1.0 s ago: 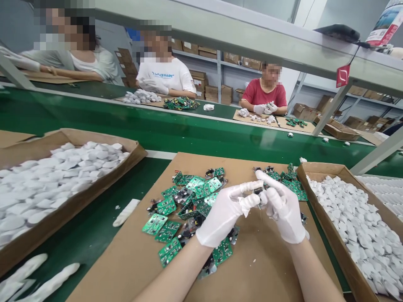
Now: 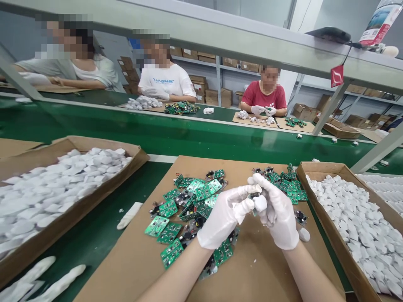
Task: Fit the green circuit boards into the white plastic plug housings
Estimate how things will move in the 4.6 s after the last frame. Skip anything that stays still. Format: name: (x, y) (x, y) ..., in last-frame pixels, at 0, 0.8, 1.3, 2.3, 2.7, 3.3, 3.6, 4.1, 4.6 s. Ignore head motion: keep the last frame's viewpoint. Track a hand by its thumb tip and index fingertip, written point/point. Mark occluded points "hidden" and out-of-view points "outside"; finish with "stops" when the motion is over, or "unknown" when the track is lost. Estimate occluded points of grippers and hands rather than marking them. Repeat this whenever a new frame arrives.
green circuit board: (258, 201) (258, 200) (257, 201) (255, 199) (249, 201) (250, 205) (253, 210) (256, 200) (250, 201)
white plastic housing: (260, 203) (258, 202) (258, 203) (252, 200) (246, 199) (249, 201) (252, 205) (252, 201) (251, 198)
left hand: (254, 199)/(261, 188) (255, 195)/(260, 190) (257, 198)/(264, 196) (251, 196)/(258, 198) (252, 195)/(259, 193) (253, 196)/(252, 204) (261, 201)/(265, 209) (260, 194)/(254, 206) (255, 188)/(248, 207)
right hand: (271, 188)/(249, 180) (272, 193)/(252, 176) (269, 187)/(249, 181) (247, 210)/(257, 180) (251, 210)/(252, 187) (255, 215)/(264, 180) (256, 203)/(250, 187) (248, 209)/(259, 176) (248, 208)/(253, 183)

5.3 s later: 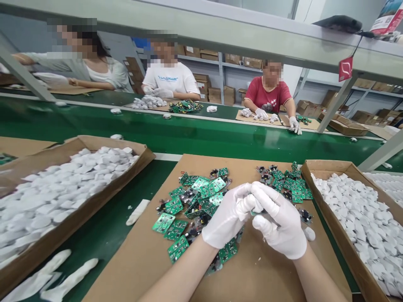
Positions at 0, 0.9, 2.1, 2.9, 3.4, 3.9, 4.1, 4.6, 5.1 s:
green circuit board: (256, 207) (261, 204) (249, 186) (253, 189) (258, 195) (256, 198) (256, 201) (259, 202) (261, 203)
white plastic housing: (257, 204) (255, 204) (245, 182) (248, 185) (254, 191) (252, 194) (254, 199) (259, 196) (256, 202)
left hand: (261, 196)/(254, 209) (261, 192)/(258, 209) (240, 173)/(243, 182) (248, 174)/(252, 182) (254, 182)/(253, 198) (253, 185)/(252, 205) (260, 189)/(255, 209) (256, 188)/(264, 183) (258, 185)/(261, 204)
right hand: (257, 223)/(253, 188) (249, 216)/(265, 176) (278, 197)/(270, 170) (272, 184)/(273, 177) (265, 189)/(265, 188) (268, 197)/(262, 194) (267, 201)/(261, 194) (264, 216)/(271, 181) (251, 211)/(255, 181)

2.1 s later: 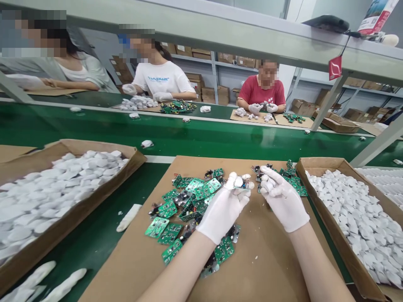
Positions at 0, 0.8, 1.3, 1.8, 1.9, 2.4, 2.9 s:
green circuit board: (243, 186) (247, 189) (252, 195) (249, 197) (250, 201) (252, 201) (254, 202)
white plastic housing: (239, 182) (242, 185) (248, 191) (246, 194) (248, 199) (252, 196) (249, 202)
left hand: (234, 173)/(237, 183) (242, 174)/(246, 182) (247, 182)/(246, 198) (246, 185)/(245, 205) (253, 189)/(248, 209) (249, 188)/(258, 182) (251, 184)/(255, 204)
right hand: (272, 196)/(264, 169) (266, 183)/(267, 176) (259, 188)/(259, 187) (262, 196)/(255, 193) (261, 201)/(254, 193) (257, 215)/(264, 180) (245, 211)/(248, 180)

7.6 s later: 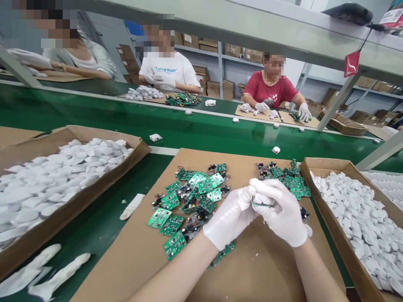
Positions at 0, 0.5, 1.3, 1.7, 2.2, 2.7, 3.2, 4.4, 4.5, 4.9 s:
green circuit board: (263, 203) (261, 202) (259, 196) (258, 198) (262, 199) (267, 186) (262, 186) (259, 198) (260, 196) (256, 197)
white plastic housing: (263, 199) (262, 198) (259, 192) (259, 192) (264, 196) (267, 188) (265, 192) (263, 196) (265, 193) (261, 194)
left hand: (253, 186)/(261, 204) (254, 188)/(260, 208) (252, 181)/(258, 197) (250, 178)/(255, 193) (253, 179)/(259, 198) (252, 185)/(257, 170) (252, 189)/(257, 175) (255, 183)/(255, 201) (256, 183)/(258, 203) (258, 183)/(257, 205)
right hand: (254, 203)/(251, 182) (254, 204)/(255, 176) (253, 211)/(255, 175) (265, 199)/(261, 180) (258, 200)/(257, 192) (277, 193)/(274, 175) (259, 195)/(263, 185) (261, 199)/(262, 177) (262, 197)/(266, 170) (259, 199)/(264, 172)

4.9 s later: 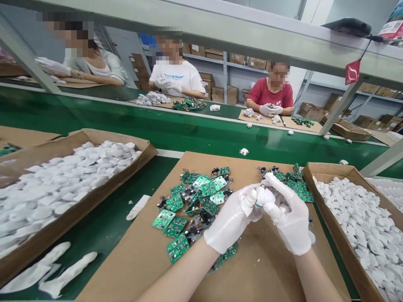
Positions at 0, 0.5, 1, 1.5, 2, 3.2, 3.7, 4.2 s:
green circuit board: (259, 200) (261, 205) (263, 205) (266, 206) (266, 209) (262, 159) (278, 158) (278, 158)
white plastic housing: (264, 197) (263, 200) (265, 201) (267, 203) (269, 204) (262, 158) (278, 157) (278, 157)
green circuit board: hidden hidden hidden hidden hidden hidden (228, 179) (242, 186)
left hand: (261, 186)/(260, 208) (258, 188)/(266, 204) (258, 189)/(262, 207) (258, 189)/(263, 202) (262, 193)/(263, 214) (217, 178)/(223, 172) (226, 199)/(234, 190) (244, 192)/(246, 186)
right hand: (261, 203)/(267, 176) (254, 211)/(254, 184) (259, 214)/(258, 180) (260, 211)/(252, 190) (263, 202)/(262, 183) (261, 149)/(264, 148) (265, 186)/(256, 172) (267, 179)/(261, 173)

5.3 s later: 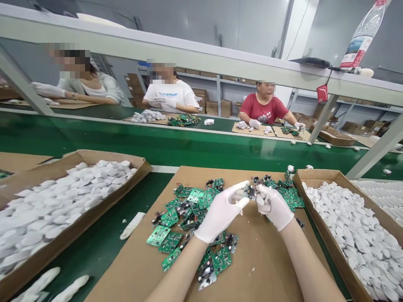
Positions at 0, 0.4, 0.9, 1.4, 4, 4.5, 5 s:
green circuit board: (251, 192) (248, 191) (236, 180) (262, 171) (261, 156) (261, 151) (252, 155)
white plastic housing: hidden hidden hidden hidden hidden (266, 155) (256, 156)
left hand: (246, 198)/(247, 183) (245, 195)/(245, 186) (236, 181)/(234, 171) (266, 172)/(260, 150) (251, 143)/(253, 142) (259, 152)/(256, 140) (245, 137)/(259, 142)
right hand: (257, 185)/(263, 202) (257, 183)/(256, 200) (269, 175)/(259, 174) (307, 169)/(297, 156) (247, 163)/(257, 143) (262, 159)/(261, 131) (246, 180)/(271, 123)

